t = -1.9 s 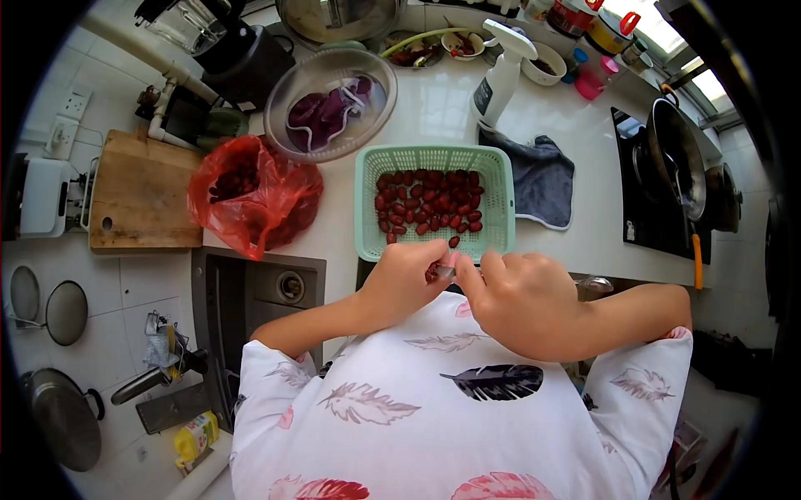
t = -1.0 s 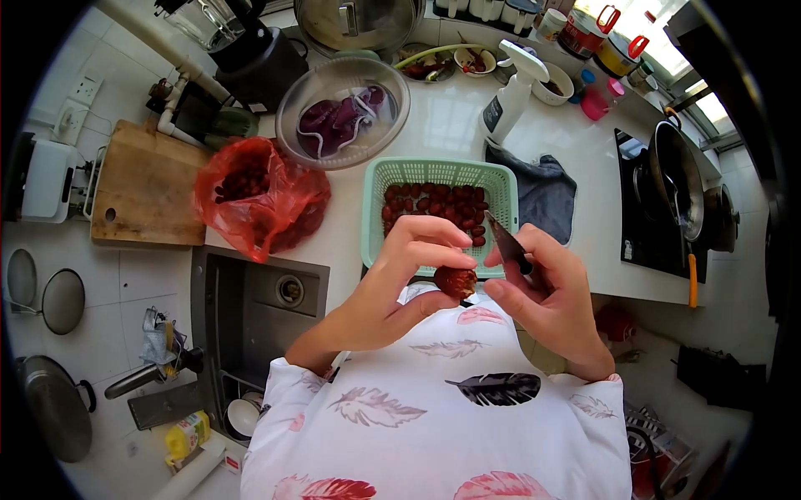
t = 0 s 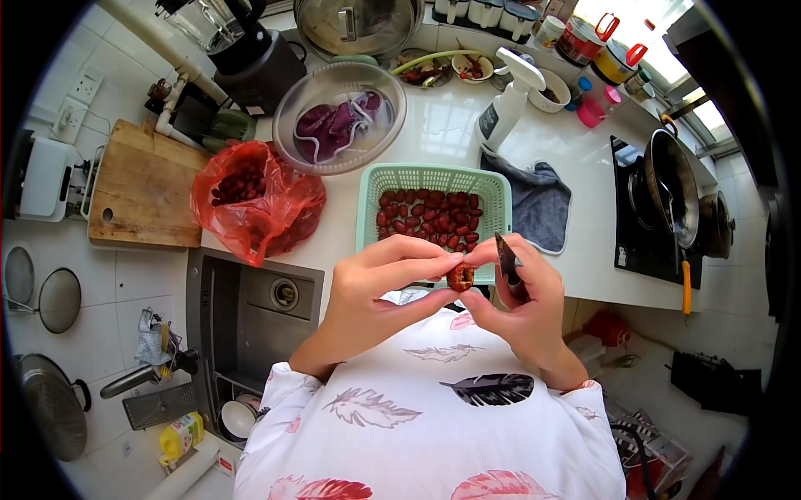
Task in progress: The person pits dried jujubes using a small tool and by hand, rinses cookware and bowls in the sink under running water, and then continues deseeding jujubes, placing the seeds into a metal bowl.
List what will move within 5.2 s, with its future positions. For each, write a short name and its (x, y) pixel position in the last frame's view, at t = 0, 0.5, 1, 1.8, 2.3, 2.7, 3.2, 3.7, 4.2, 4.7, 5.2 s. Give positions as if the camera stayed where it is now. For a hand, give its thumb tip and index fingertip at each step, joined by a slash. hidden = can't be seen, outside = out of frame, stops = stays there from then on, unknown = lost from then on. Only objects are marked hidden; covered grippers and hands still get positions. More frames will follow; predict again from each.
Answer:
small metal knife with spoon end: (513, 275) (507, 264) (511, 258) (497, 261) (503, 250) (507, 245) (503, 277) (498, 284) (502, 251) (494, 250) (506, 244)
dried red jujube, split open: (461, 278) (460, 268) (460, 256) (460, 262) (458, 256) (456, 253) (461, 249) (455, 236) (456, 248) stops
left hand: (447, 294)/(462, 259) (449, 281)/(458, 255) (446, 272)/(449, 244) (451, 274)/(452, 255) (449, 267)/(454, 247) (447, 257)/(454, 241) (446, 248)/(454, 234) (432, 224)/(445, 211) (449, 254)/(450, 225) (445, 255)/(451, 233) (444, 253)/(452, 243)
right hand: (464, 296)/(473, 256) (467, 283)/(476, 255) (473, 270)/(478, 242) (464, 274)/(470, 256) (461, 267)/(465, 255) (461, 259)/(464, 249) (463, 258)/(475, 246) (468, 256)/(483, 247) (462, 252)/(470, 234) (462, 253)/(465, 239) (465, 255)/(468, 250)

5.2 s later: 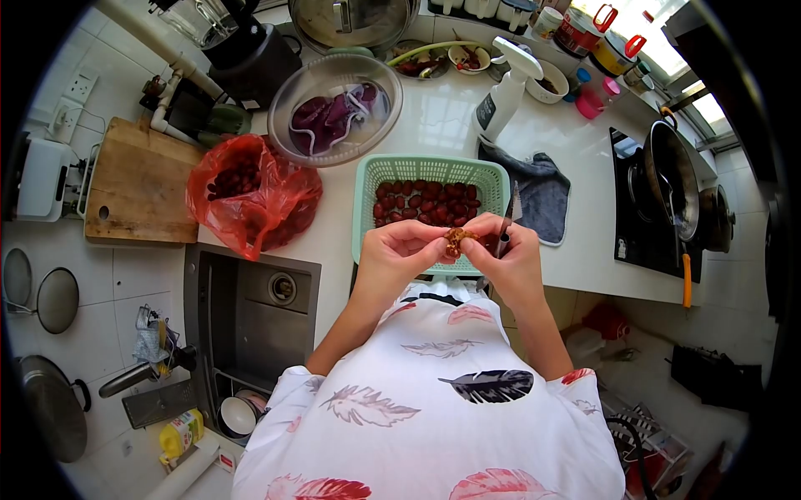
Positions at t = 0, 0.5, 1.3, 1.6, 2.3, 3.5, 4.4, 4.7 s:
small metal knife with spoon end: (504, 234) (506, 241) (494, 247) (483, 252) (484, 236) (477, 229) stops
dried red jujube, split open: (454, 241) (457, 255) (454, 242) (445, 237) (450, 241) (444, 233) stops
left hand: (441, 243)/(449, 232) (449, 261)/(452, 247) (446, 249)/(443, 237) (440, 244)/(438, 228) (444, 258)/(438, 246) (440, 240)/(439, 229) (430, 240)/(429, 229) (433, 239)/(430, 228)
right hand: (463, 245)/(465, 240) (467, 261)/(468, 251) (467, 243)/(474, 237) (460, 248)/(464, 235) (457, 245)/(458, 242) (452, 237)/(454, 231) (444, 233)/(444, 225) (444, 234)/(443, 231)

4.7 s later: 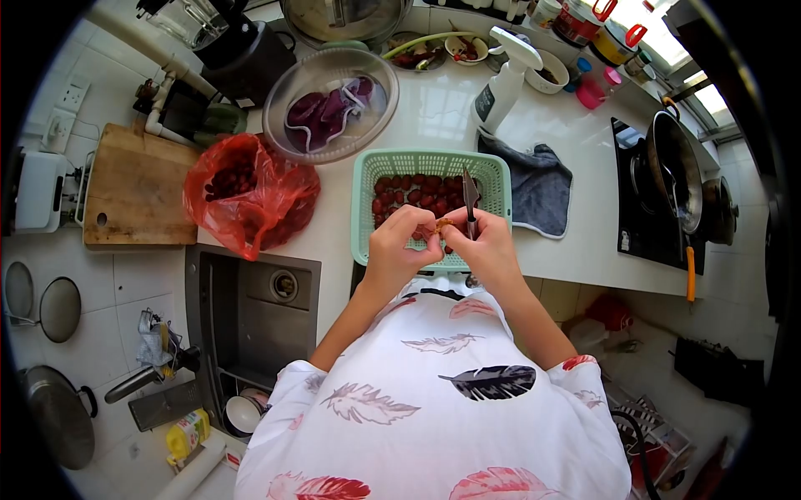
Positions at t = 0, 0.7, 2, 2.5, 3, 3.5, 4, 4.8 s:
small metal knife with spoon end: (472, 222) (465, 242) (471, 218) (466, 212) (453, 223) (431, 240) (457, 214) (458, 215)
dried red jujube, split open: (441, 225) (430, 229) (434, 211) (430, 211) hidden hidden hidden (421, 223)
left hand: (432, 236)/(429, 226) (418, 234)/(411, 227) (423, 210)/(428, 205) (424, 216)/(427, 208) (358, 208)/(359, 200) (328, 222)/(328, 218) (327, 235)/(327, 232) (409, 234)/(416, 218)
right hand: (443, 231)/(442, 228) (444, 228)/(438, 229) (450, 211)/(441, 209) (443, 209)/(441, 203) (445, 233)/(445, 227) (426, 244)/(426, 235) (444, 222)/(452, 209) (424, 219)/(431, 211)

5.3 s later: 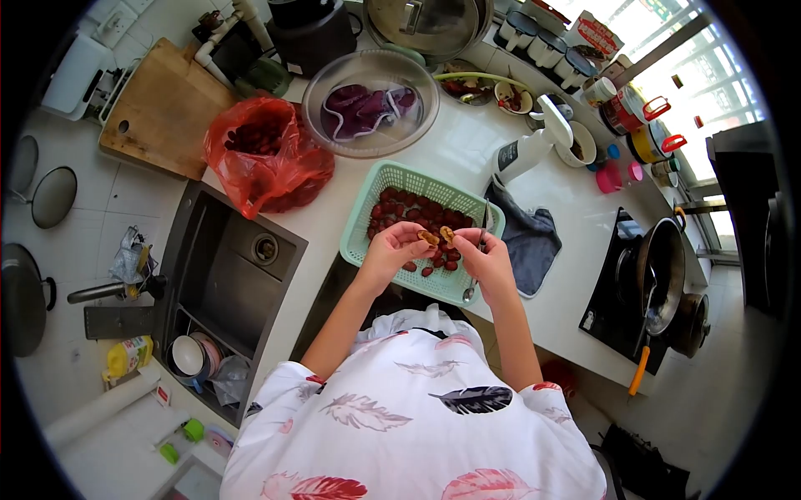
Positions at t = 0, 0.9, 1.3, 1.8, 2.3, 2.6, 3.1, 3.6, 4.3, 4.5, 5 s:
small metal knife with spoon end: (481, 250) (318, 337) (231, 366) (205, 330) (205, 329) (192, 311) (238, 352) (229, 343) (194, 316) (202, 288) (215, 261)
dried red jujube, split open: (436, 236) (293, 348) (234, 413) (233, 431) (230, 423) (229, 416) (227, 414) (230, 417) (219, 398) hidden hidden
small white bowl: (188, 355) (188, 355) (188, 355) (193, 340) (193, 339) (187, 330) (229, 371) stops
blue handled bowl with steel interior: hidden (190, 366) (190, 366) (190, 366) (190, 366) (190, 366) (190, 366) (190, 366) (174, 346) (181, 320) (189, 293)
left hand: (423, 242)/(422, 230) (298, 353)/(290, 335) (233, 416)/(231, 406) (234, 434)/(232, 426) (230, 426)/(228, 418) (230, 419)/(228, 411) (226, 418)/(225, 410) (230, 421)/(229, 413) (218, 404)/(218, 396) (182, 373)/(185, 366) (154, 288)/(158, 283)
right hand: (456, 240)/(452, 236) (306, 347)/(298, 343) (226, 378)/(228, 373) (194, 339)/(193, 324) (198, 334)/(203, 332) (185, 317)/(188, 309) (230, 359)/(234, 351) (218, 350)/(226, 341) (189, 319)/(187, 311) (197, 291)/(196, 283) (211, 266)/(211, 257)

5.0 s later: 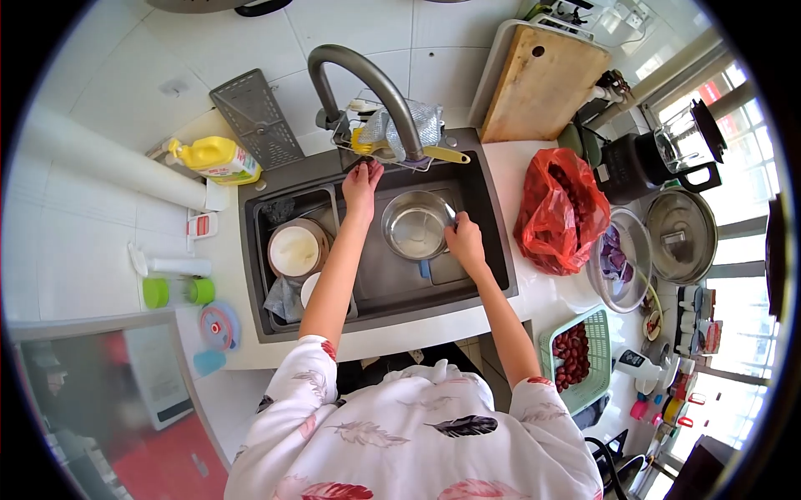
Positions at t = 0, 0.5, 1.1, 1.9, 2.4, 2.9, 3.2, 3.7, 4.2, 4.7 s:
small metal knife with spoon end: (458, 229) (459, 230) (457, 229) (459, 233) (474, 233) (461, 237) (453, 230) (460, 267) (485, 324) (530, 352)
dried red jujube, split open: hidden hidden hidden hidden hidden hidden hidden (408, 265) (425, 294) (526, 302)
blue handled bowl with steel interior: (417, 225) (420, 229) (416, 226) (426, 228) (436, 228) (481, 235) (477, 217) (423, 269) (441, 307) (524, 313)
left hand: (361, 163)/(369, 163) (346, 155)/(353, 153) (354, 162)/(360, 162) (374, 205)/(379, 204) (376, 159)/(383, 162) (389, 226)/(394, 228) (394, 256)/(402, 255) (400, 269)/(410, 257) (414, 291)/(429, 271) (479, 326)/(487, 315)
right hand: (451, 227)/(456, 220) (451, 226)/(457, 224) (448, 222)/(453, 223) (445, 227)/(454, 220) (462, 225)/(471, 226) (458, 233)/(460, 220) (454, 222)/(453, 211) (451, 264)/(458, 254) (476, 318)/(485, 317) (535, 340)/(543, 341)

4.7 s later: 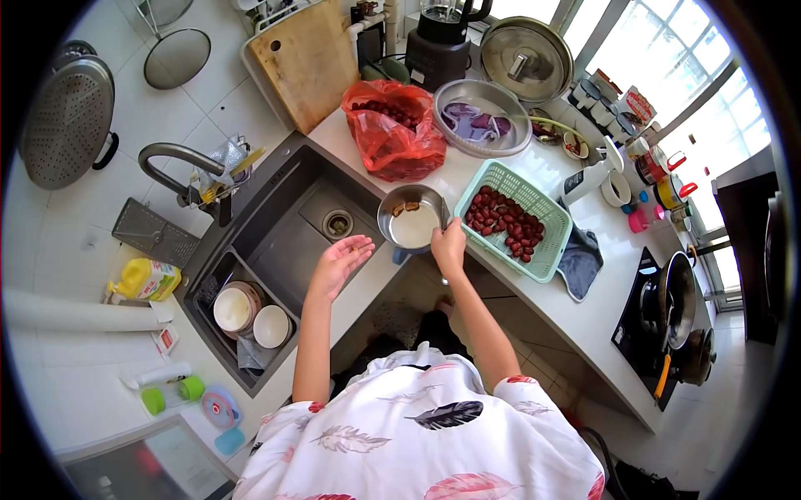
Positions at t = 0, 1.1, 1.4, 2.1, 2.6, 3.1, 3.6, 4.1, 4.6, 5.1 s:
small metal knife with spoon end: (446, 242) (617, 285) (633, 281) (629, 260) (601, 251) (568, 270) (577, 243) (578, 212) (586, 218) (586, 224)
dried red jujube, split open: (404, 207) (429, 182) stops
blue handled bowl with steel interior: (412, 217) (427, 192) stops
whole dried red jujube: hidden hidden hidden hidden hidden (523, 256) (553, 216) (565, 176) (570, 185) (571, 190)
left hand: (359, 248)/(364, 237) (511, 227)/(510, 222) (537, 261)/(538, 256) (523, 250)/(523, 250) (530, 245)/(537, 242) (521, 264)/(524, 259) (549, 219)/(556, 213) (562, 173)/(567, 169) (569, 181)/(571, 175) (571, 191)/(574, 180)
right hand: (438, 229)/(449, 225) (592, 266)/(585, 241) (618, 271)/(616, 249) (608, 235)/(602, 226) (595, 244)/(593, 251) (564, 256)/(565, 259) (576, 232)/(567, 233) (573, 210)/(575, 199) (581, 216)/(585, 202) (580, 221)/(586, 208)

